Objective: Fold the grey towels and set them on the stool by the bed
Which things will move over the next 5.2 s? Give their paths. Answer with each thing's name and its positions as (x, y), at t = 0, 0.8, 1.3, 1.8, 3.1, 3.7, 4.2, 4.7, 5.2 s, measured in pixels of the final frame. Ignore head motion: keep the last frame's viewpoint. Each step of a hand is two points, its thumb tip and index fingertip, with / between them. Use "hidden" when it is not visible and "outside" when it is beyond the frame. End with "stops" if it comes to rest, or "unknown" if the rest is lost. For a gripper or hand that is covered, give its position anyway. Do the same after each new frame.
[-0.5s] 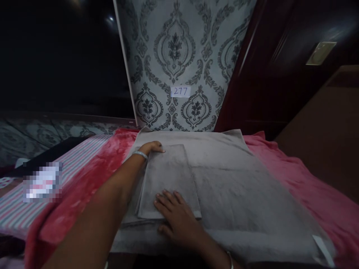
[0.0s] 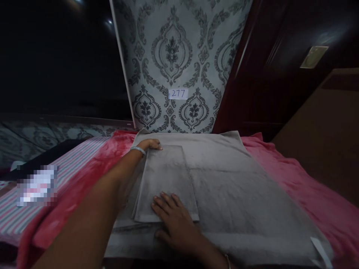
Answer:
grey towel: (166, 182) (171, 166) (168, 181) (174, 185) (174, 184) (173, 183) (173, 182) (172, 186) (168, 187)
left hand: (163, 151)/(160, 147) (162, 180)/(169, 180) (154, 214)/(167, 207) (164, 231)/(172, 218) (166, 222)/(169, 220) (172, 233)/(178, 220) (175, 216)/(180, 209) (173, 226)/(183, 218) (174, 232)/(188, 225)
right hand: (154, 237)/(150, 205) (201, 171)/(194, 168) (198, 182)/(200, 167) (200, 226)/(198, 208) (195, 228)/(185, 223) (196, 232)/(186, 224) (196, 225)/(184, 219) (196, 195)/(192, 191) (176, 170)/(178, 159)

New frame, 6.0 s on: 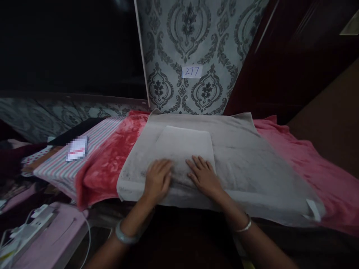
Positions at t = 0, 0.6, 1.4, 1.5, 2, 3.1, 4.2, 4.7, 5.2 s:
left hand: (169, 174)/(175, 164) (145, 163)/(144, 159) (158, 170)/(148, 174) (159, 170)/(148, 175) (156, 182)/(153, 174) (170, 179)/(166, 180) (190, 153)/(189, 142) (189, 148)/(187, 139) (180, 139)/(173, 132)
right hand: (188, 172)/(185, 160) (212, 184)/(214, 168) (213, 173)/(209, 174) (209, 174)/(208, 174) (203, 176)/(207, 170) (218, 184)/(214, 177) (196, 150)/(195, 141) (195, 141)/(196, 135) (194, 141)/(196, 135)

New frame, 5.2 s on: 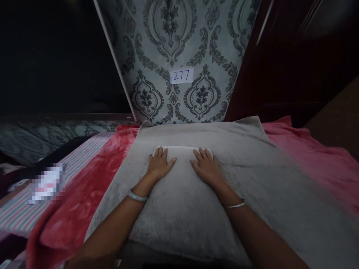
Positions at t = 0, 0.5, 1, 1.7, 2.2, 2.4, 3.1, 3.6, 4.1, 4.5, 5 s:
grey towel: (182, 194) (182, 194) (180, 201) (179, 203) (184, 211) (203, 238) (201, 211) (211, 209) (228, 196) (237, 197) (251, 204)
left hand: (174, 159)/(167, 150) (171, 165)/(168, 154) (172, 253)/(178, 226) (176, 238)/(188, 223) (191, 254)/(200, 238) (194, 259)/(204, 243) (195, 158)/(189, 160) (197, 151)/(193, 149) (196, 168)/(193, 168) (201, 171)/(200, 168) (211, 189)/(208, 181)
right hand: (193, 161)/(194, 151) (200, 167)/(201, 154) (231, 236)/(229, 217) (216, 251)/(210, 234) unknown

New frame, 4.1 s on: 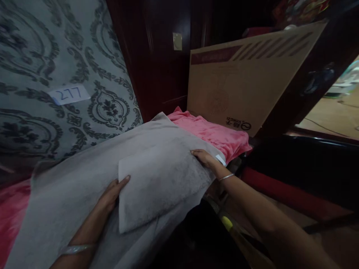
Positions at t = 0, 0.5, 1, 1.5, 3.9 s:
grey towel: (160, 181) (165, 178) (170, 175) (176, 177) outside
left hand: (133, 178)/(132, 180) (137, 177)/(136, 176) (148, 186)/(146, 181) (154, 184)/(150, 177) (319, 138)/(306, 120)
right hand: (187, 152)/(189, 155) (187, 148)/(187, 141) (197, 151)/(196, 145) (203, 197)/(186, 197) outside

